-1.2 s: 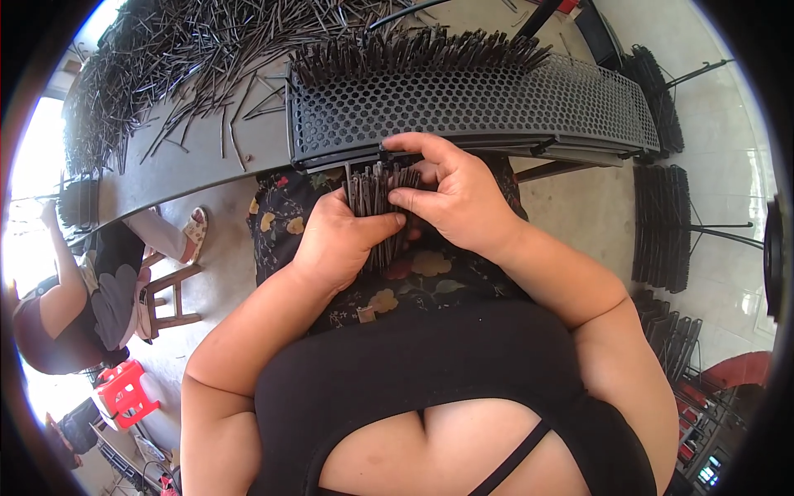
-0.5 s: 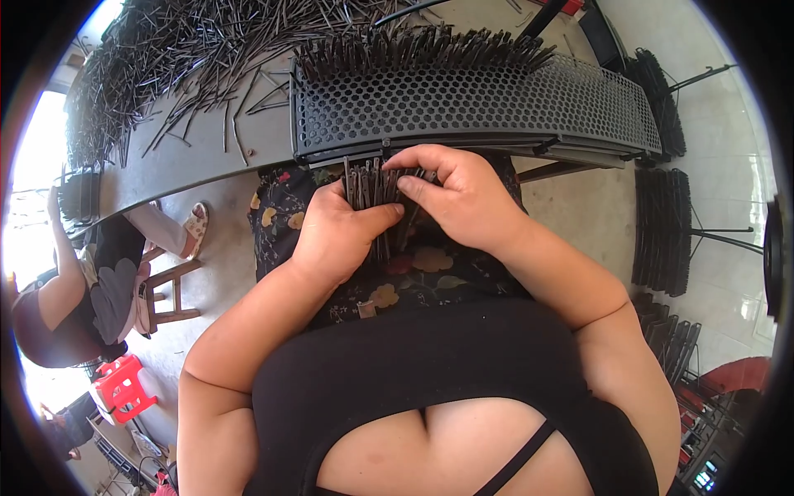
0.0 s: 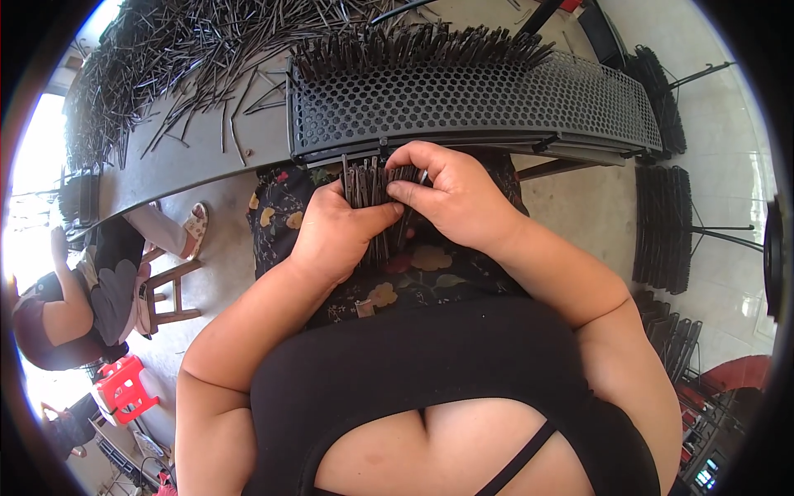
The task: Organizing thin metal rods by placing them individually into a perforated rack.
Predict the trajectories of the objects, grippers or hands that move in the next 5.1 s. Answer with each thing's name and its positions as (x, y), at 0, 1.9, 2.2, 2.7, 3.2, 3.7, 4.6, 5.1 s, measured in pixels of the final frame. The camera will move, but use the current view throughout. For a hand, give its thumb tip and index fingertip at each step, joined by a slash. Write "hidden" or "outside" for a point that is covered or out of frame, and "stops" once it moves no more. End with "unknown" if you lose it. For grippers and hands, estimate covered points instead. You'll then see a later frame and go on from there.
left hand: (401, 207)/(400, 196) (391, 206)/(384, 200) (389, 206)/(384, 201) unknown
right hand: (395, 187)/(389, 179) (511, 34)/(506, 16) (516, 33)/(513, 18) (520, 36)/(513, 20) (520, 37)/(513, 17) (522, 37)/(518, 14) (528, 34)/(524, 12) (535, 32)/(533, 5)

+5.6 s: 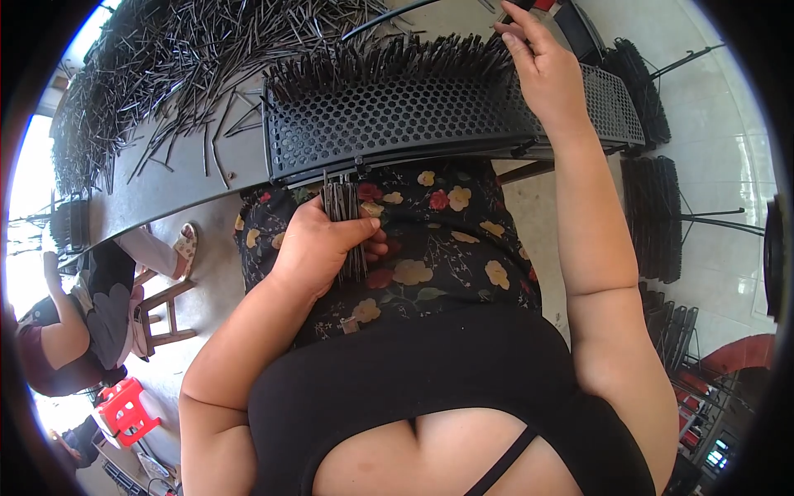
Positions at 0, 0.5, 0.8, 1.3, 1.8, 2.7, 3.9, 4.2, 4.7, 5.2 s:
bundle of thin metal rods: (345, 219) (346, 219) (346, 218) (345, 217) (344, 212) (378, 208) (291, 253) (280, 240) (293, 213) (296, 202)
few thin metal rods: hidden hidden hidden (512, 70) (530, 55) hidden hidden hidden hidden hidden
few thin metal rods: hidden hidden hidden hidden hidden hidden hidden (309, 231) (309, 96) (294, 94)
right hand: (512, 35)/(512, 5) (517, 35)/(516, 7) (503, 46)/(497, 27) (511, 75)/(519, 57) (536, 46)/(544, 31) (520, 64)/(524, 51) (317, 252)/(307, 210) (315, 228)/(306, 206) (322, 81)/(330, 69) (299, 88)/(305, 77)

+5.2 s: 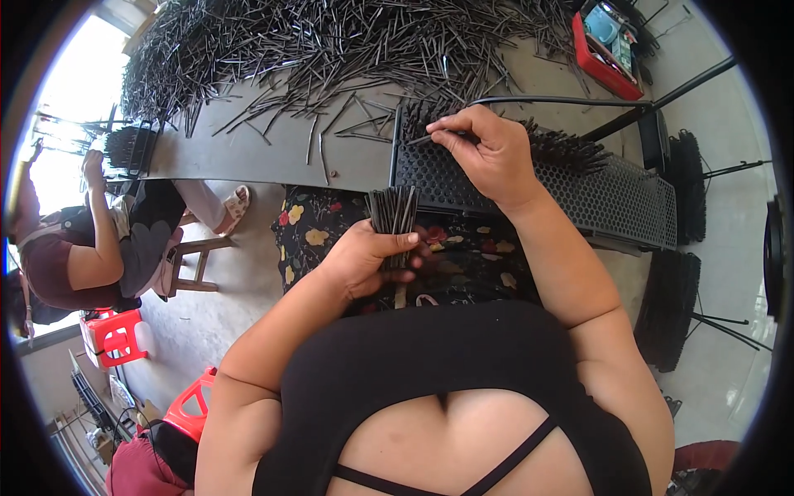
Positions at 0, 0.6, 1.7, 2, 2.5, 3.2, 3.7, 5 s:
few thin metal rods: hidden hidden (441, 194) (457, 133) (454, 146) hidden hidden hidden
left hand: (416, 236)/(420, 234) (408, 225)/(409, 224) (427, 227)/(427, 223) (427, 225)/(425, 227) (425, 229)/(424, 229) (421, 228)/(418, 228) (409, 218)/(415, 222) (417, 219)/(429, 220)
right hand: (436, 133)/(444, 126) (401, 137)/(396, 118) (451, 168)/(449, 156) (478, 127)/(480, 116) (479, 152)/(482, 146) (435, 130)/(428, 114) (436, 132)/(431, 110) (468, 128)/(466, 116)

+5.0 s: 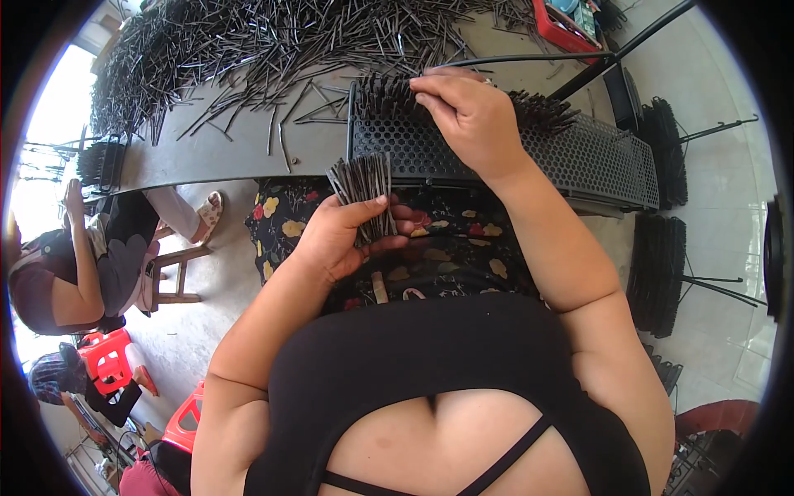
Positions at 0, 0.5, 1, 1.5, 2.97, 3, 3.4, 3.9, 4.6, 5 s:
bundle of thin metal rods: (367, 191) (368, 190) (376, 192) (372, 193) (365, 186) (363, 187) (377, 190) (383, 193) stops
thin metal rod: hidden hidden (442, 124) (457, 105) hidden hidden hidden hidden hidden hidden
few thin metal rods: hidden hidden hidden hidden (431, 162) (434, 152) (406, 174) hidden hidden hidden
left hand: (381, 195)/(395, 195) (386, 201)/(390, 197) (397, 208)/(403, 204) (394, 201)/(403, 196) (392, 195)/(402, 196) (388, 191)/(400, 194) (385, 185)/(401, 184) (390, 188)/(410, 189) (414, 204)/(422, 207) (405, 200)/(414, 201)
right hand: (424, 95)/(421, 83) (408, 112)/(401, 101) (467, 107)/(465, 95) (470, 102)/(471, 92) (448, 151)/(448, 139) (455, 147)/(457, 133) (424, 233)/(416, 218) (427, 232)/(420, 222) (444, 164)/(443, 157) (471, 99)/(479, 95)

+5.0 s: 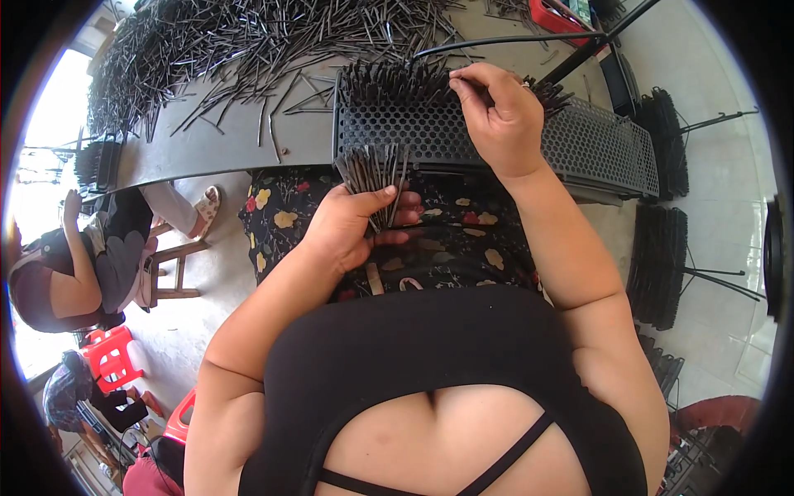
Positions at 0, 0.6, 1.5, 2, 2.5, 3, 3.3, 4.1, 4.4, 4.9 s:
bundle of thin metal rods: (376, 181) (376, 178) (378, 181) (379, 182) (384, 187) (367, 181) (367, 181) (361, 180) (344, 183) (332, 185)
thin metal rod: hidden (414, 164) (446, 131) (477, 92) hidden hidden hidden hidden hidden hidden
thin metal rod: hidden hidden hidden hidden (416, 174) (494, 94) (484, 100) hidden hidden hidden
few thin metal rods: hidden hidden hidden hidden hidden hidden hidden hidden (390, 152) (362, 95)
left hand: (393, 187)/(403, 188) (398, 186)/(407, 185) (401, 191)/(409, 190) (400, 192)/(407, 193) (408, 193)/(414, 189) (388, 181)/(401, 182) (383, 182)/(401, 183) (386, 186)/(393, 181) (371, 189)/(383, 183) (358, 192)/(366, 188)
right hand: (457, 82)/(465, 77) (427, 141)/(428, 119) (462, 106)/(473, 92) (483, 87)/(496, 83) (436, 143)/(434, 130) (512, 90)/(515, 82) (500, 97)/(500, 89) (453, 111)/(451, 97) (405, 113)/(402, 105) (381, 81)/(382, 77)

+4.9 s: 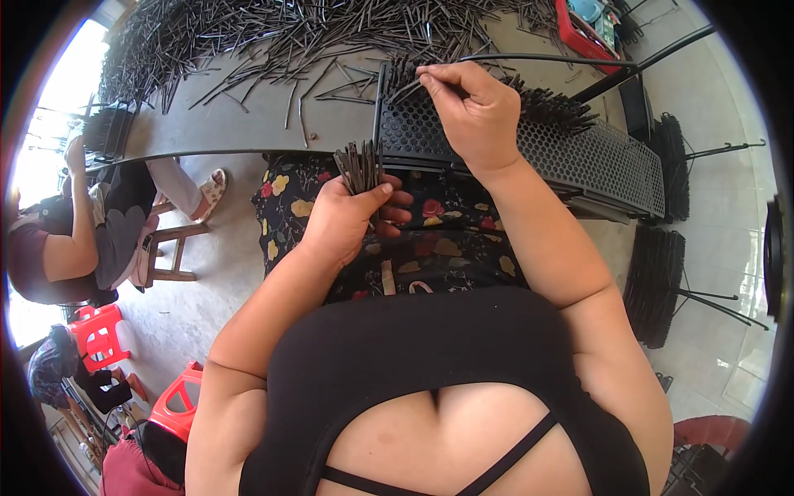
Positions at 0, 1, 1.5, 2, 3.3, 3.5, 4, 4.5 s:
bundle of thin metal rods: (362, 175) (367, 176) (369, 179) (379, 171) (373, 166) (375, 167) (385, 171) (385, 171)
few thin metal rods: hidden hidden (382, 167) (446, 91) hidden hidden hidden hidden
left hand: (389, 185)/(395, 182) (394, 185)/(402, 185) (398, 188)/(412, 180) (405, 188)/(406, 181) (388, 172)/(395, 175) (391, 174)/(397, 176) (401, 177)/(406, 183) (400, 178)/(403, 182)
right hand: (428, 78)/(430, 74) (396, 98)/(383, 86) (392, 158)/(383, 136) (470, 85)/(477, 80) (424, 79)/(416, 69) (422, 83)/(414, 71) (419, 99)/(410, 84) (421, 82)/(410, 70)

